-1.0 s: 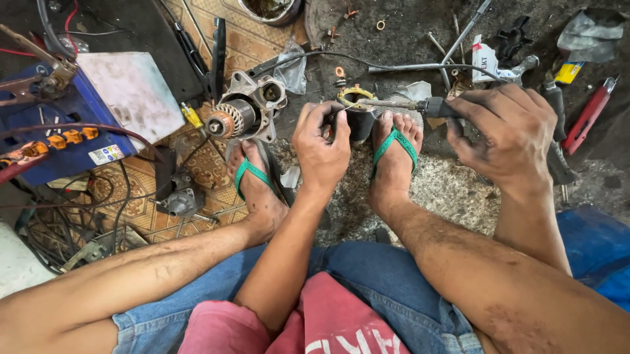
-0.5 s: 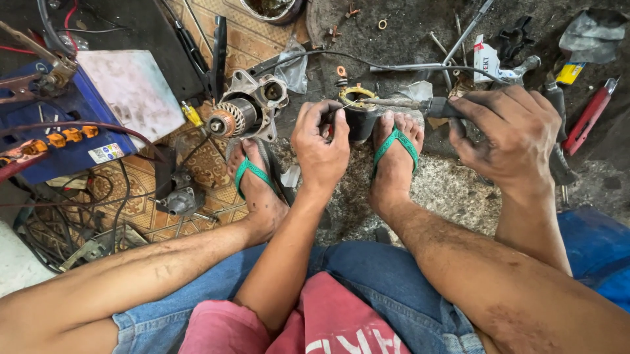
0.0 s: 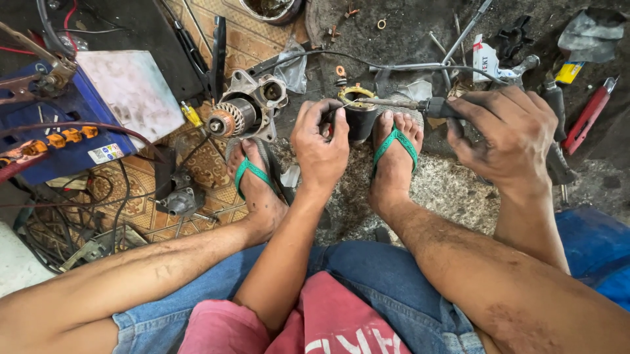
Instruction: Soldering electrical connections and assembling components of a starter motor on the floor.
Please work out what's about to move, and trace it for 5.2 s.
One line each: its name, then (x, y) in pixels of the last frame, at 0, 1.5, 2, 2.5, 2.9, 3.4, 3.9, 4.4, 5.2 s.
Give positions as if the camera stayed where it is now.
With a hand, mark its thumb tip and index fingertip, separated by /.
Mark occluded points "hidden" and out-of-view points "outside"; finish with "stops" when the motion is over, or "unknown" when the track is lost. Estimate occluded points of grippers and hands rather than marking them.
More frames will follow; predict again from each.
soldering iron with black handle: (433, 107) (436, 107) (438, 109) (449, 84) (433, 85) stops
left hand: (339, 110)/(340, 107) (334, 101)/(336, 98) (332, 99)/(332, 95) (344, 80)/(346, 74) (343, 77)/(347, 70) (347, 80)/(350, 75) (348, 80)/(350, 76) (348, 81)/(350, 76) (340, 81)/(342, 74)
right hand: (446, 119)/(453, 104) (447, 117)/(454, 103) (450, 120)/(460, 106) (462, 96)/(469, 82) (443, 90)/(448, 81) stops

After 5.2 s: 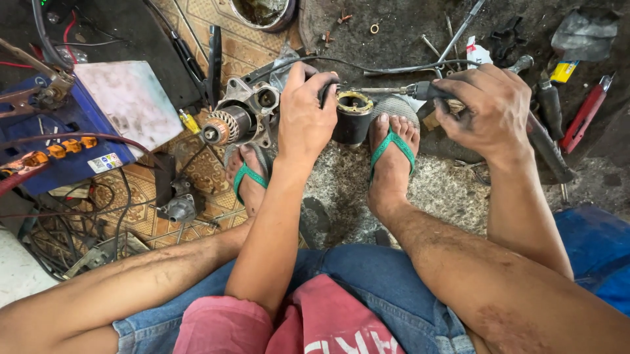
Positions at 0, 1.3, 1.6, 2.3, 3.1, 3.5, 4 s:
black cylindrical motor housing with yellow rim: (352, 117) (352, 117) (352, 117) (345, 125) (349, 132) (351, 98) (351, 98)
left hand: (334, 85)/(335, 79) (311, 164)/(300, 165) (345, 165)/(308, 134) (363, 142)/(331, 109) (368, 157)/(324, 112) (369, 141)/(332, 138) (378, 207)/(379, 204)

